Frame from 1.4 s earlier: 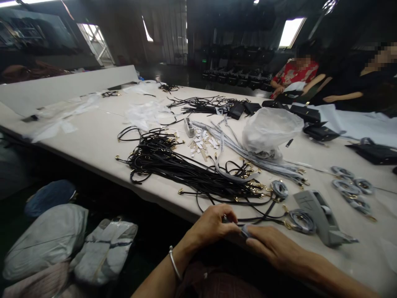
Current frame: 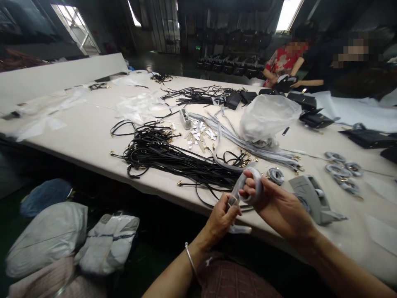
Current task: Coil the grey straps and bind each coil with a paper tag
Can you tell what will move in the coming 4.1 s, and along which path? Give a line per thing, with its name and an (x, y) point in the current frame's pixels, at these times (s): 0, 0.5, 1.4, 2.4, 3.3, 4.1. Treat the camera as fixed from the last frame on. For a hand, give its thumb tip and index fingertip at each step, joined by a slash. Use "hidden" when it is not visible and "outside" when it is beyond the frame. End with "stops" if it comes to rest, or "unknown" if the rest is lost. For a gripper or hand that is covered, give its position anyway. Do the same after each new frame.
grey strap with gold clasps: (249, 186) (251, 175) (245, 179) (259, 239) (265, 246) (254, 213)
left hand: (237, 204)/(238, 206) (239, 190)/(242, 194) (241, 195)/(251, 203) (239, 228)/(239, 231) (260, 256)/(253, 242) (253, 221)/(257, 221)
right hand: (260, 178)/(246, 176) (257, 168)/(250, 163) (239, 189)/(235, 184) (261, 216)/(259, 237) (263, 216)/(263, 231) (259, 224)/(258, 222)

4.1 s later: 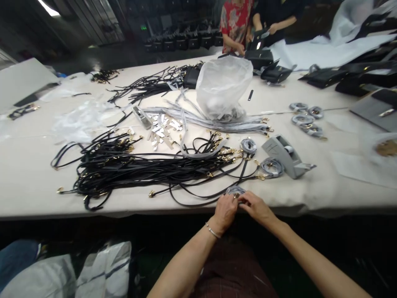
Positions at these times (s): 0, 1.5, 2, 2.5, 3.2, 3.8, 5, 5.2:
grey strap with gold clasps: (235, 194) hidden hidden (239, 189) (194, 141) (203, 152) (228, 174) (226, 173)
pile of black straps: (136, 168) (136, 168) (136, 168) (136, 168) (143, 154) stops
small bunch of paper tags: hidden hidden (173, 125) (187, 112) (247, 160) (243, 163) stops
single paper tag: hidden hidden hidden hidden hidden (252, 151) (229, 180) (226, 181)
right hand: (241, 204)/(240, 203) (202, 145)/(206, 149) (176, 129)/(178, 125) (196, 115)/(194, 114) (249, 160)/(251, 163) (254, 153)/(253, 154) (233, 178)/(228, 178) (229, 179)/(226, 180)

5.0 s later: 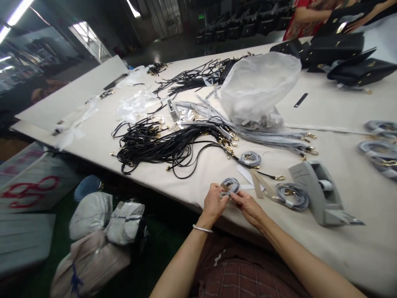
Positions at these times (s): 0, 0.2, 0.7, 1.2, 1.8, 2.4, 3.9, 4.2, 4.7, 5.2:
grey strap with gold clasps: (230, 186) (228, 184) (224, 183) (222, 185) (220, 183) (219, 189) (275, 211) (275, 210) (263, 210) (257, 205)
single paper tag: (228, 193) (225, 192) (223, 188) (221, 187) (218, 187) (217, 191) (269, 208) (270, 212) (253, 205) (249, 201)
left hand: (228, 196)/(229, 193) (228, 194)/(228, 189) (225, 187)/(221, 189) (219, 186)/(220, 191) (214, 191)/(220, 190) (219, 194)/(217, 192) (273, 215)/(269, 210) (274, 218)/(271, 214) (260, 204)/(252, 202) (252, 198)/(248, 199)
right hand: (231, 192)/(228, 190) (227, 191)/(226, 191) (225, 187)/(225, 190) (221, 185)/(227, 191) (217, 186)/(220, 191) (218, 192)/(217, 193) (335, 233)/(329, 231) (273, 216)/(276, 224) (275, 209)/(288, 222) (258, 217)/(256, 212)

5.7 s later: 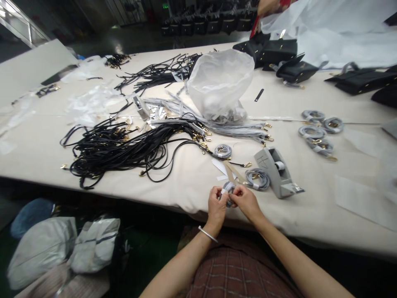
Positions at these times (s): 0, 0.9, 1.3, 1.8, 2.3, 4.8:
grey strap with gold clasps: (229, 195) (225, 202) hidden hidden hidden (242, 149)
grey strap with gold clasps: (176, 122) (176, 122) (176, 122) (176, 122) (179, 127) (216, 247)
left hand: (226, 193)/(224, 194) (211, 186)/(212, 181) (182, 177)/(183, 171) (163, 135)/(164, 130) (164, 130)/(165, 132) (194, 269)/(204, 253)
right hand: (230, 194)/(234, 197) (228, 192)/(223, 188) (222, 200)/(217, 185) unknown

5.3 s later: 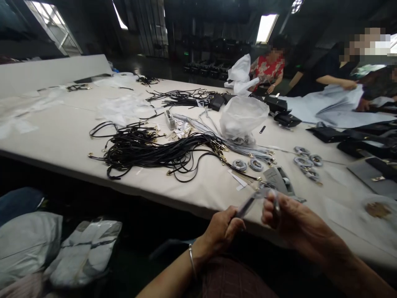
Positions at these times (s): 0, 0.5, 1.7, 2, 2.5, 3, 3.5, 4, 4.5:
grey strap with gold clasps: (264, 199) (243, 204) (247, 209) (258, 171) (258, 180) (247, 191) (247, 211) (243, 185) (235, 209)
left hand: (243, 221)/(246, 222) (226, 218)/(226, 212) (239, 194)/(241, 199) (248, 199)/(250, 200) (237, 209)/(238, 206) (236, 209)/(235, 206) (231, 200)/(236, 206) (240, 209)/(243, 213) (222, 222)/(225, 213)
right hand: (275, 198)/(267, 200) (239, 214)/(237, 217) (251, 193)/(246, 211) (257, 171)/(249, 168) (254, 181)/(251, 182) (241, 201)/(244, 204) (249, 192)/(240, 207) (238, 187)/(236, 186) (228, 222)/(233, 219)

